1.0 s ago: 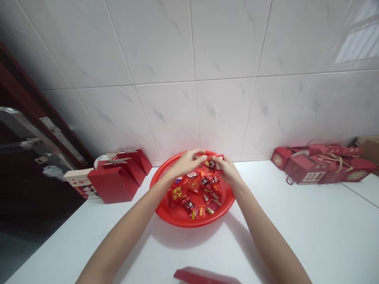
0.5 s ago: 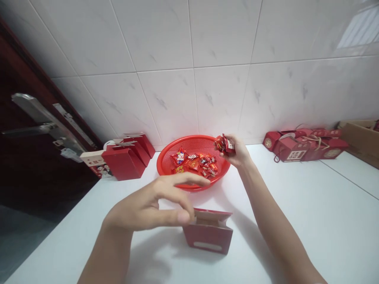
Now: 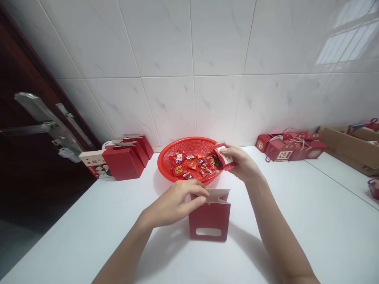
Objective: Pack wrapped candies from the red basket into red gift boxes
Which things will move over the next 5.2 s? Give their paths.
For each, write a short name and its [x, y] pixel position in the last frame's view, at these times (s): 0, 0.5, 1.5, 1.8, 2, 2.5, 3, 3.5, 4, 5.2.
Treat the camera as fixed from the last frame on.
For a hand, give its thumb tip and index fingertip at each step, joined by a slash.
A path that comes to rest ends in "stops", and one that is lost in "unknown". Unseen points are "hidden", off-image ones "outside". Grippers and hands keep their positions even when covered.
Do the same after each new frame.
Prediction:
red gift box with window: [209, 217] [213, 221] [212, 218] [213, 218] [213, 221] [207, 222] [207, 222] [207, 222] [209, 217] [202, 222]
handful of red wrapped candies: [223, 157] [209, 180] [211, 187] [213, 186] [214, 190] [211, 196] [211, 199] [210, 198] [208, 184] [210, 189]
left hand: [207, 198]/[211, 202] [209, 212]/[212, 194] [206, 201]/[210, 195] [204, 197]/[210, 191] [201, 199]/[212, 191] [192, 202]/[208, 194] [194, 203]/[211, 192] [194, 203]/[210, 190] [198, 195]/[202, 194] [201, 202]/[189, 204]
right hand: [218, 150]/[215, 150] [206, 188]/[204, 182] [205, 197]/[208, 192] [208, 195]/[211, 191] [209, 198]/[212, 195] [204, 206]/[212, 200] [206, 208]/[203, 201] [204, 206]/[203, 201] [201, 197]/[218, 185] [209, 199]/[210, 192]

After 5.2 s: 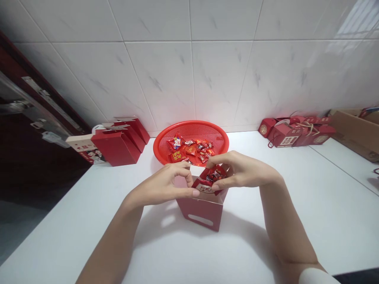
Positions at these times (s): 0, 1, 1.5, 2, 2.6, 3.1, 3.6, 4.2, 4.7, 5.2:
red gift box with window: [201, 206] [201, 208] [201, 207] [201, 205] [201, 205] [204, 205] [210, 196] [208, 180] [205, 175] [207, 180]
handful of red wrapped candies: [211, 178] [214, 179] [210, 174] [209, 177] [208, 179] [209, 181] hidden hidden [209, 190] [212, 193]
left hand: [201, 191]/[188, 193] [198, 192]/[188, 193] [197, 187]/[192, 190] [196, 187]/[193, 189] [196, 188]/[192, 189] [196, 197]/[197, 187] [204, 183]/[203, 185] [200, 168]/[200, 173] [191, 154]/[191, 157] [191, 151]/[187, 138]
right hand: [211, 189]/[211, 181] [209, 189]/[213, 187] [216, 180]/[205, 182] [216, 182]/[209, 183] [215, 186]/[206, 189] [215, 188]/[200, 190] [213, 183]/[204, 181] [219, 162]/[212, 149] [209, 153]/[201, 140] [211, 145]/[210, 139]

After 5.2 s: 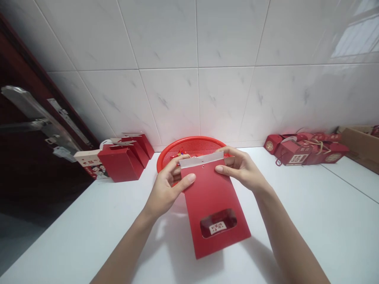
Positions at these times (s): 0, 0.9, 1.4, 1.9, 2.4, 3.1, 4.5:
red gift box with window: [213, 207] [209, 208] [205, 201] [205, 195] [200, 201] [201, 189] [201, 199]
handful of red wrapped candies: [218, 224] [210, 227] [207, 218] [207, 216] [202, 223] [204, 212] [203, 227]
left hand: [196, 173]/[192, 157] [191, 173]/[190, 166] [189, 174]/[190, 167] [188, 169]/[189, 175] [185, 169]/[183, 178] [175, 165]/[179, 157] [190, 171]/[191, 172]
right hand: [216, 168]/[216, 160] [214, 171]/[209, 165] [209, 169]/[207, 165] [212, 165]/[211, 158] [209, 167]/[207, 168] [215, 164]/[213, 165] [210, 173]/[208, 174]

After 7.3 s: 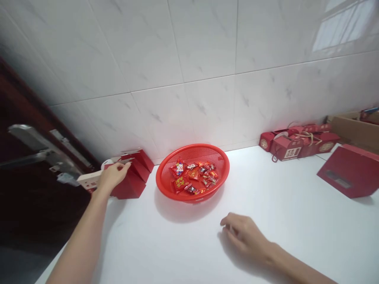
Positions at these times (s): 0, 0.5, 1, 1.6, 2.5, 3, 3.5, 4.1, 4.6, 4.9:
red gift box with window: [126, 182] [149, 203] [188, 239] [206, 225] [204, 230] [203, 232] [200, 233] stops
right hand: [229, 228]/[223, 230] [221, 249]/[216, 253] [222, 230]/[215, 228] [222, 243]/[216, 215] [228, 224]/[219, 209] [227, 225]/[220, 210] [225, 228]/[219, 212] [223, 228]/[219, 214] [222, 225]/[219, 214] [222, 224]/[218, 215]

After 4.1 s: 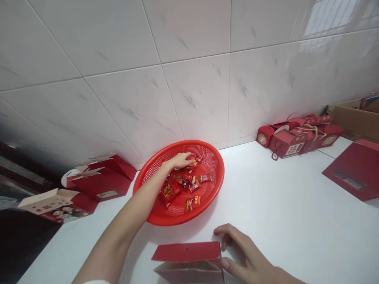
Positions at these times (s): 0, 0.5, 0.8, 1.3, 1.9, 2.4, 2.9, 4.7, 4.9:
red gift box with window: [189, 263] [192, 264] [192, 265] [192, 266] [194, 268] [195, 271] [195, 272] [192, 264] [192, 264]
left hand: [194, 162]/[194, 155] [197, 179]/[203, 176] [204, 202]/[213, 175] [195, 176]/[206, 174] [185, 215]/[200, 185] [184, 173]/[193, 171] [187, 189]/[187, 180] [194, 164]/[192, 166] unknown
right hand: [222, 262]/[215, 238] [221, 258]/[215, 238] [221, 256]/[215, 239] [220, 257]/[215, 241] [219, 257]/[214, 244] [220, 259]/[214, 245] [220, 259]/[214, 245] [198, 156]/[196, 152] [198, 157]/[196, 150]

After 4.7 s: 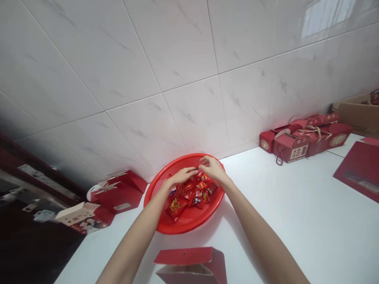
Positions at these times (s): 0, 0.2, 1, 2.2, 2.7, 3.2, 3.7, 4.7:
right hand: [200, 166]/[198, 162] [200, 167]/[198, 161] [202, 164]/[205, 164] [194, 170]/[201, 167] [200, 170]/[204, 167] [199, 167]/[199, 166] [194, 167]/[195, 165] [195, 164]/[198, 161]

